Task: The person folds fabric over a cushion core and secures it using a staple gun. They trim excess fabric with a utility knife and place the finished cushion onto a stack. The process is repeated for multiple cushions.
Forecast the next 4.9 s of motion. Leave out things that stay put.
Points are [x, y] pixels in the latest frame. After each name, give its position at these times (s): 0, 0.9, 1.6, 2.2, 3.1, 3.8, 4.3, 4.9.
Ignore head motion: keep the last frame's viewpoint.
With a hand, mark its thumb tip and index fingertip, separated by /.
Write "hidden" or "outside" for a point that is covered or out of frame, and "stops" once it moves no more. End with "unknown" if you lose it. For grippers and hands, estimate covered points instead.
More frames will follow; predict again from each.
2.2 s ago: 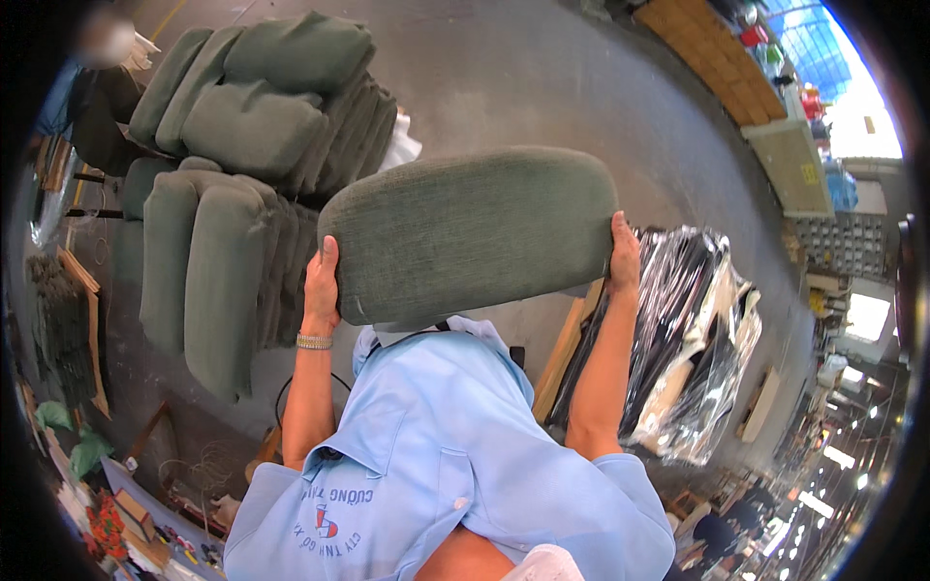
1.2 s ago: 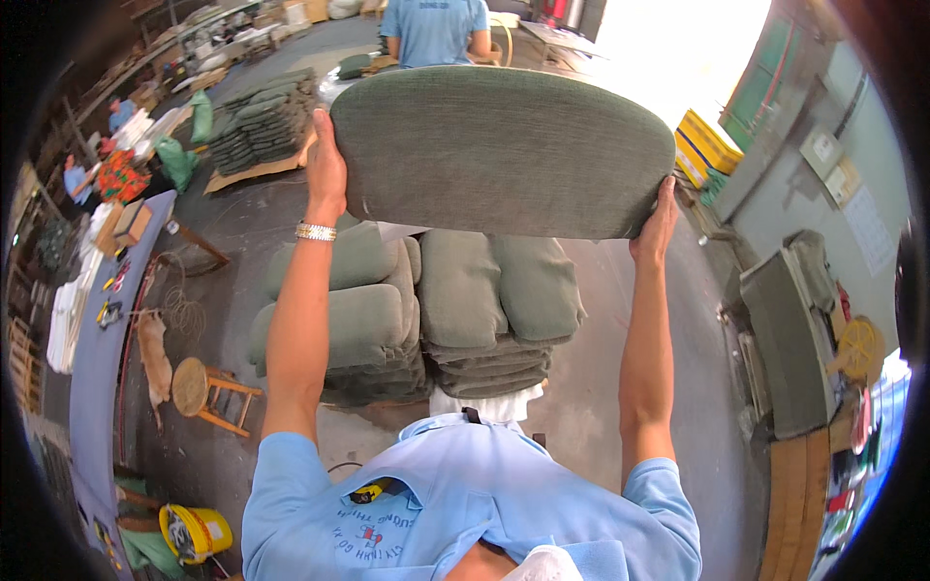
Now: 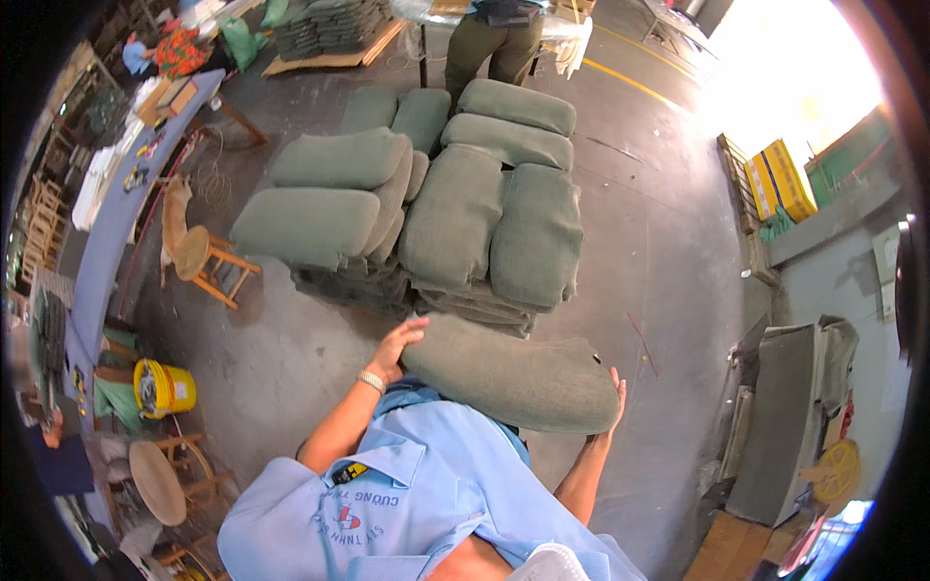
green upholstered cushion: [511, 378] [499, 236] [499, 236] hidden hidden hidden hidden hidden
left hand: [420, 334]/[429, 319] [370, 357]/[365, 355] [281, 405]/[287, 404] [223, 386]/[230, 387] [138, 323]/[142, 323] [95, 303]/[99, 306] unknown
right hand: [628, 381]/[606, 370] [528, 352]/[524, 358] [293, 309]/[295, 314] [213, 275]/[217, 276] [157, 254]/[159, 258] [116, 263]/[116, 257] [109, 264]/[109, 258] [109, 262]/[108, 256]

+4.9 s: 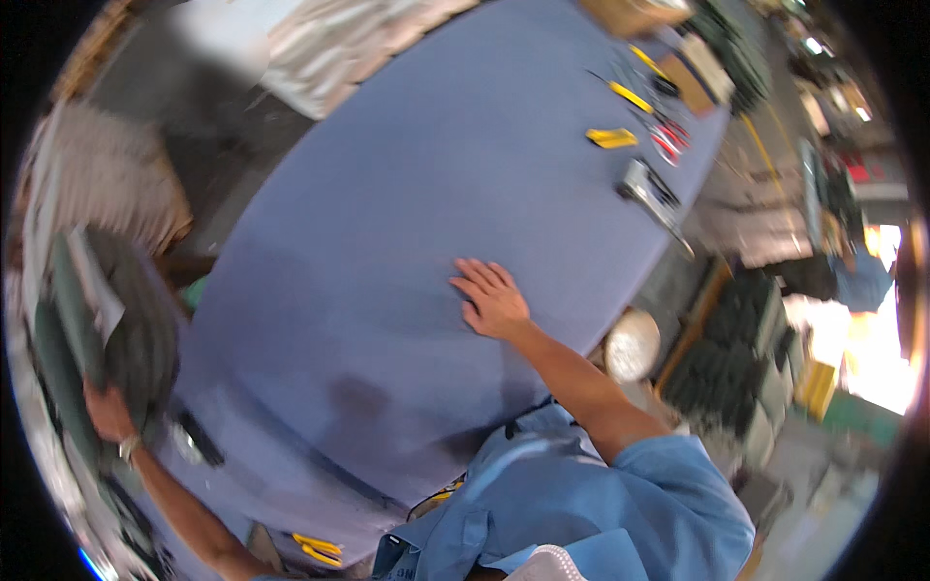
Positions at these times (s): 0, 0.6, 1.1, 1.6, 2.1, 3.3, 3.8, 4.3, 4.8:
green cushion with open fabric cover: [81, 312] outside [551, 452] [555, 353] [560, 268] [590, 458] [566, 423] [543, 432] [577, 539]
right hand: [468, 303]/[455, 279] [465, 286]/[454, 265] [617, 127]/[590, 121] [490, 282]/[399, 270] [639, 83]/[565, 85] [776, 484]/[732, 468] [704, 471]/[660, 447] [686, 212]/[640, 226] [617, 551]/[549, 517]

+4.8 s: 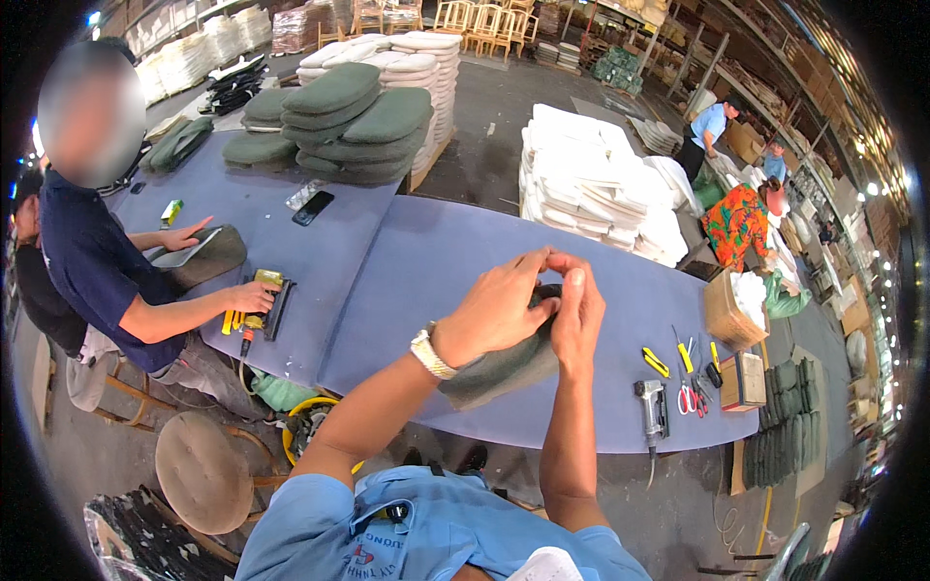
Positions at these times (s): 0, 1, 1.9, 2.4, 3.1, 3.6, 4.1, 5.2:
green cushion with open fabric cover: [506, 356] [527, 243] [491, 222] [510, 228] [546, 246] [506, 354] [519, 371] [522, 354]
left hand: [553, 305]/[550, 266] [523, 225]/[513, 221] [531, 188]/[521, 166] [543, 198]/[539, 165] [514, 259]/[512, 254] [506, 324]/[500, 334] [551, 298]/[548, 292] [548, 272]/[549, 295]
right hand: [574, 272]/[548, 271] [571, 168]/[547, 201] [577, 172]/[548, 182] [577, 183]/[561, 192] [610, 200]/[582, 214] [554, 291]/[544, 296] [563, 305]/[566, 290] [551, 275]/[553, 281]

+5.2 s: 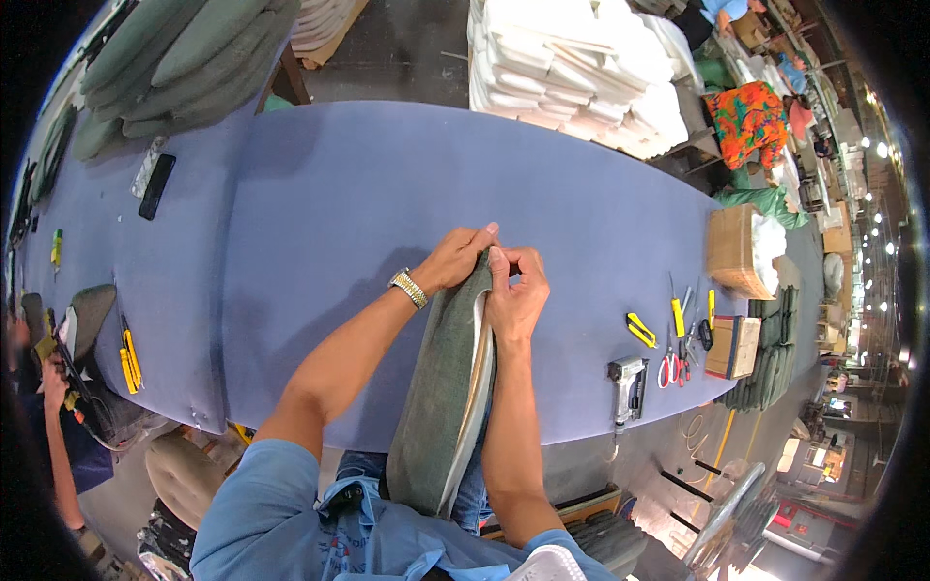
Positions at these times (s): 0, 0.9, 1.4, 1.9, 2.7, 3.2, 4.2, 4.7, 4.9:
green cushion with open fabric cover: [446, 385] [399, 373] [408, 392] [458, 401] [494, 373] [495, 363] [493, 356] stops
silver pneumatic staple gun: [626, 388] [626, 388] [626, 388] [626, 388] [626, 388] [626, 379] [577, 345] stops
left hand: [491, 227]/[494, 256] [412, 235]/[414, 241] [439, 269]/[440, 259] [496, 330]/[501, 317] [526, 303]/[536, 277] [528, 321]/[542, 278] [521, 338]/[541, 281] stops
right hand: [494, 250]/[497, 259] [440, 216]/[435, 229] [457, 248]/[449, 261] [523, 303]/[510, 315] [569, 348]/[576, 339] [618, 395]/[644, 369] [570, 380]/[568, 316] stops

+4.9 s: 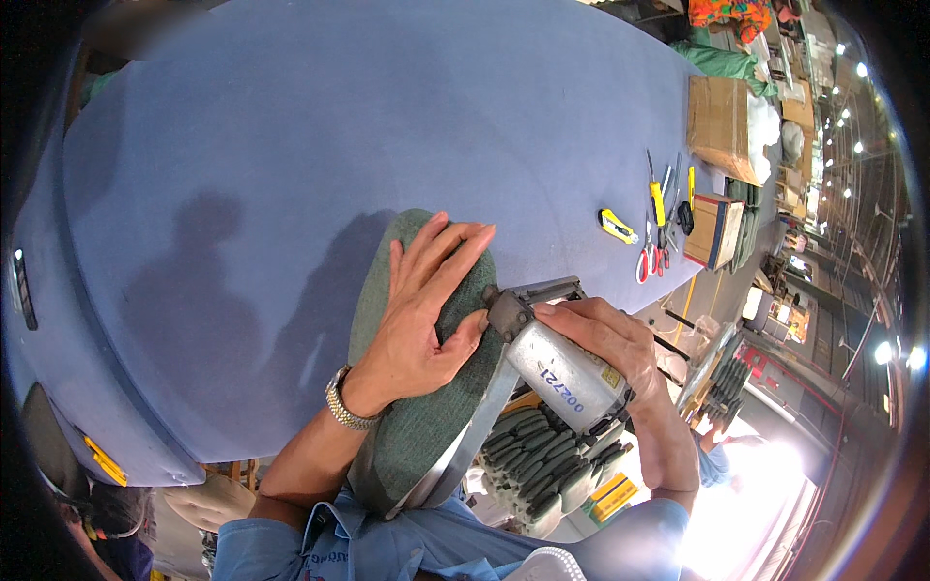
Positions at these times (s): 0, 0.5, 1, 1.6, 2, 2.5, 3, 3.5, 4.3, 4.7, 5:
green cushion with open fabric cover: [429, 366] [421, 365] [413, 363] [429, 353] [416, 359] [409, 354] [381, 353] [563, 494] [467, 540] [527, 536] [536, 427]
silver pneumatic staple gun: [557, 359] [554, 346] [533, 339] [520, 324] [519, 294] [533, 261] [517, 247] stops
left hand: [462, 323]/[486, 234] [463, 301]/[489, 232] [487, 217]/[456, 260] [510, 227]/[461, 249] [496, 200]/[455, 230] [478, 228]/[427, 165] [369, 219]/[397, 194] [574, 578]/[595, 466] outside outside [506, 560]/outside
right hand: [548, 374]/[539, 303] [544, 388]/[518, 283] [532, 406]/[492, 276] [519, 361]/[508, 268] [518, 333]/[522, 258] [508, 266]/[534, 229] [488, 298]/[440, 229] [645, 477]/[658, 357] [748, 461]/[601, 338] [775, 358]/[607, 315] [680, 210]/[625, 155]

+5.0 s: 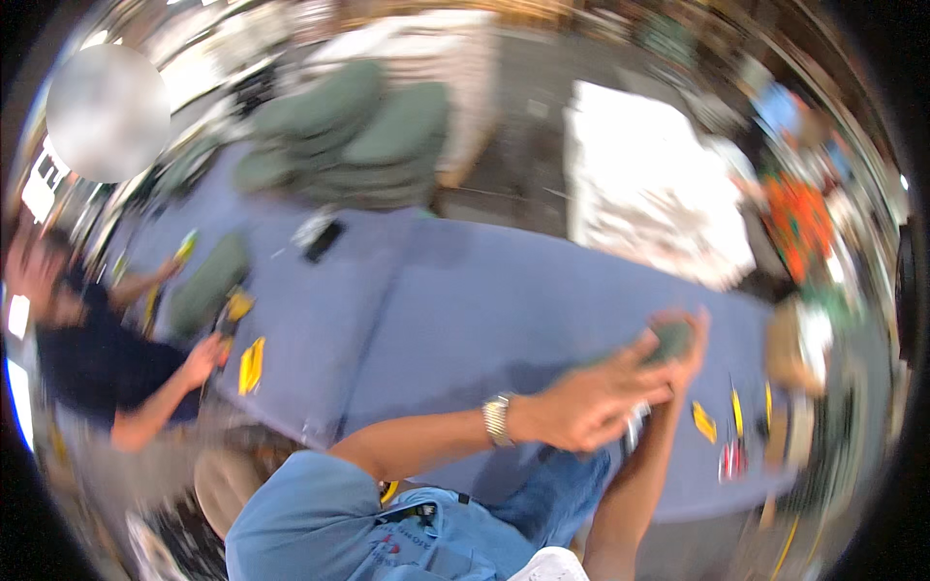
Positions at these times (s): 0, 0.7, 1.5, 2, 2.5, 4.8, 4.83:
green cushion with open fabric cover: [639, 378] [582, 343] [483, 388] [498, 410] [498, 414] [567, 437] [569, 436]
left hand: [623, 415]/[672, 390] [554, 368]/[556, 310] [403, 411]/[399, 417] [457, 383]/[444, 372] [454, 383]/[446, 376] [559, 387]/[569, 402] [561, 385]/[570, 401]
right hand: [690, 328]/[674, 318] [635, 335]/[629, 325] [636, 457]/[649, 445] [585, 383]/[591, 376] [577, 373]/[579, 380] [615, 416]/[641, 389] [617, 410]/[637, 391]

